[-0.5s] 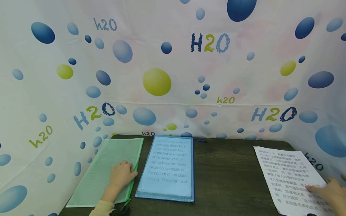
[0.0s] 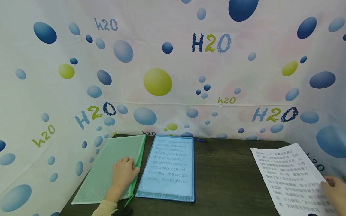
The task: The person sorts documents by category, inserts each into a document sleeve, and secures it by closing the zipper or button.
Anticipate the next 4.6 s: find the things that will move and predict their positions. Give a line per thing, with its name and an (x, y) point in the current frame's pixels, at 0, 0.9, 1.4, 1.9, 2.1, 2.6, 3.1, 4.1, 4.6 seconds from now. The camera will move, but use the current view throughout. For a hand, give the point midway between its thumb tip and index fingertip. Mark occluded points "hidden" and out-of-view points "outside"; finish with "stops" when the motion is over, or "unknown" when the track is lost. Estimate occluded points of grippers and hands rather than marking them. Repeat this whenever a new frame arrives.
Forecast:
white sheet with Chinese text: hidden (276, 164) (260, 157) (241, 157) (231, 157) (211, 156) (192, 160) (169, 159) (163, 156)
green zippered document sleeve: (112, 167) (115, 165) (114, 164) (115, 162) stops
left hand: (132, 170) (133, 167) (131, 165) (130, 163) stops

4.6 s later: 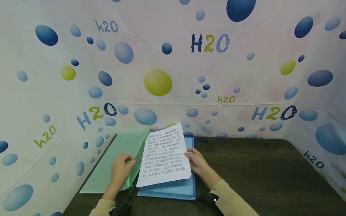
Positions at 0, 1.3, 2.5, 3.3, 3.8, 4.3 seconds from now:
white sheet with Chinese text: (164, 155) (155, 154) (142, 156) (135, 157) (131, 157) (128, 156)
right hand: (184, 152) (176, 153) (160, 156) (153, 157) (149, 157) (147, 157)

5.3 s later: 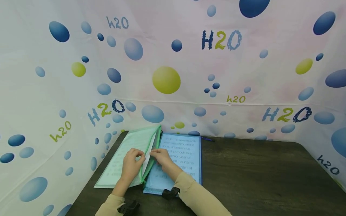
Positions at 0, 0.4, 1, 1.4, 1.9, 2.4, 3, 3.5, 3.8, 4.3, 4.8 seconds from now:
left hand: (143, 156) (142, 155) (140, 153) (141, 153) (142, 153) (143, 154) (138, 156) (126, 169) (130, 178) (135, 178) (130, 177)
right hand: (149, 153) (154, 154) (151, 168) (148, 171) (148, 172) (145, 178) (144, 178) stops

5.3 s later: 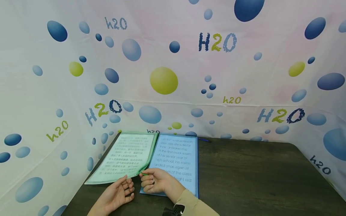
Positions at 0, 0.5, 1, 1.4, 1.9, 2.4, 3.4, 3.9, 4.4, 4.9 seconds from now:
left hand: (126, 179) (127, 180) (129, 181) (128, 180) (127, 180) (127, 180) (128, 182) (128, 185) (131, 186) (129, 189)
right hand: (141, 174) (139, 178) (143, 171) (144, 164) (146, 158) (148, 153) (152, 142) (155, 136) (157, 130) (159, 125)

